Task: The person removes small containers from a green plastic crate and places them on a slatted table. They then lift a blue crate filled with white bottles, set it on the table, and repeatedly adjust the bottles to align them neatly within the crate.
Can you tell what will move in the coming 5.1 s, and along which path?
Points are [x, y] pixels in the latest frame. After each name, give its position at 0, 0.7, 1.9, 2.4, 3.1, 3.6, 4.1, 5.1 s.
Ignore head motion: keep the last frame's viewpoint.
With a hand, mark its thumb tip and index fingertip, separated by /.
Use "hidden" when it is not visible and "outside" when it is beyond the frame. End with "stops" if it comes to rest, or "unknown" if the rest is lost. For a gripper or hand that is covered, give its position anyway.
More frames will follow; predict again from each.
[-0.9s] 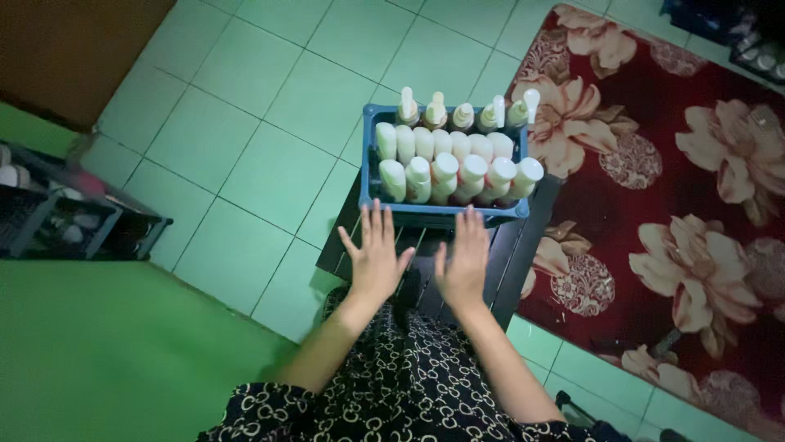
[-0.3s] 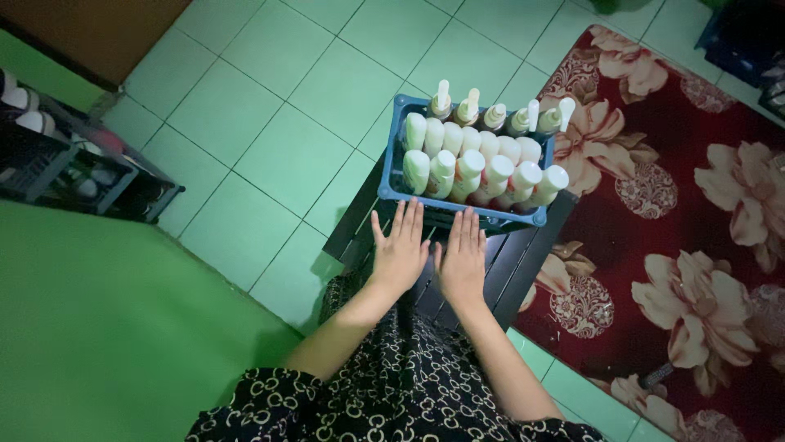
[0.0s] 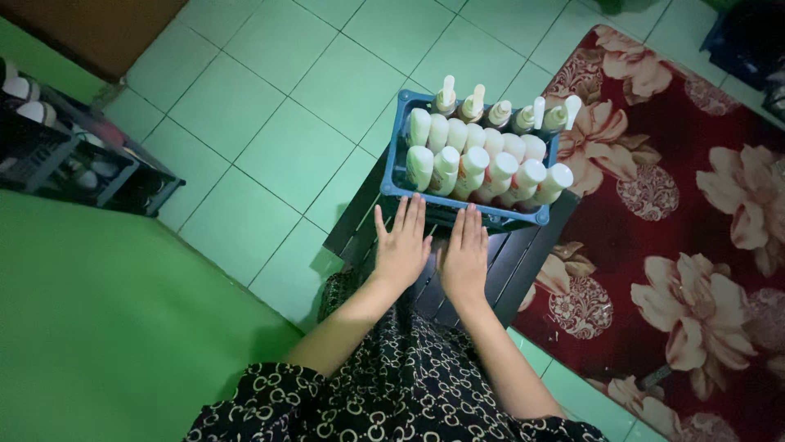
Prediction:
right hand: [442, 243]/[465, 210] [434, 241]/[462, 212] [438, 240]/[459, 208] [482, 244]/[482, 233] [537, 158]/[545, 148] [534, 162]/[545, 156] [551, 161]/[559, 156] [550, 159]/[560, 143]

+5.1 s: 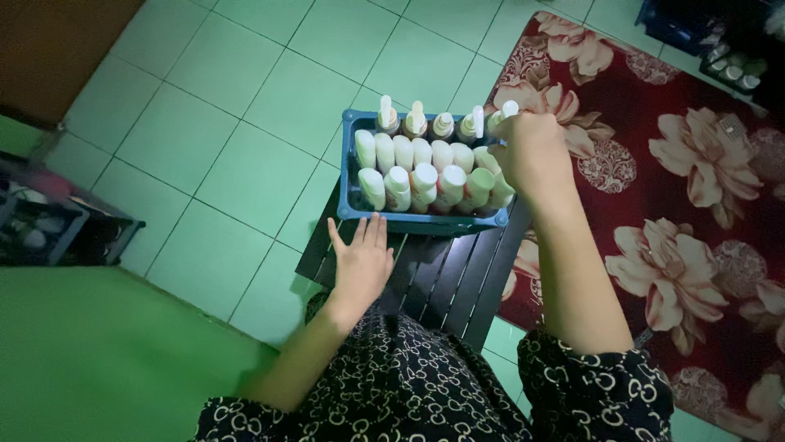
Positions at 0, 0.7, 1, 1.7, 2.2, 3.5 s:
left hand: [388, 251]/[380, 216] [390, 251]/[379, 217] [389, 249]/[379, 222] [389, 251]/[378, 225] [361, 222]/[344, 191] [384, 209]/[356, 174]
right hand: [492, 152]/[499, 134] [509, 128]/[516, 118] [467, 120]/[488, 104] [476, 111]/[467, 95] [569, 122]/[574, 105] [484, 211]/[498, 193]

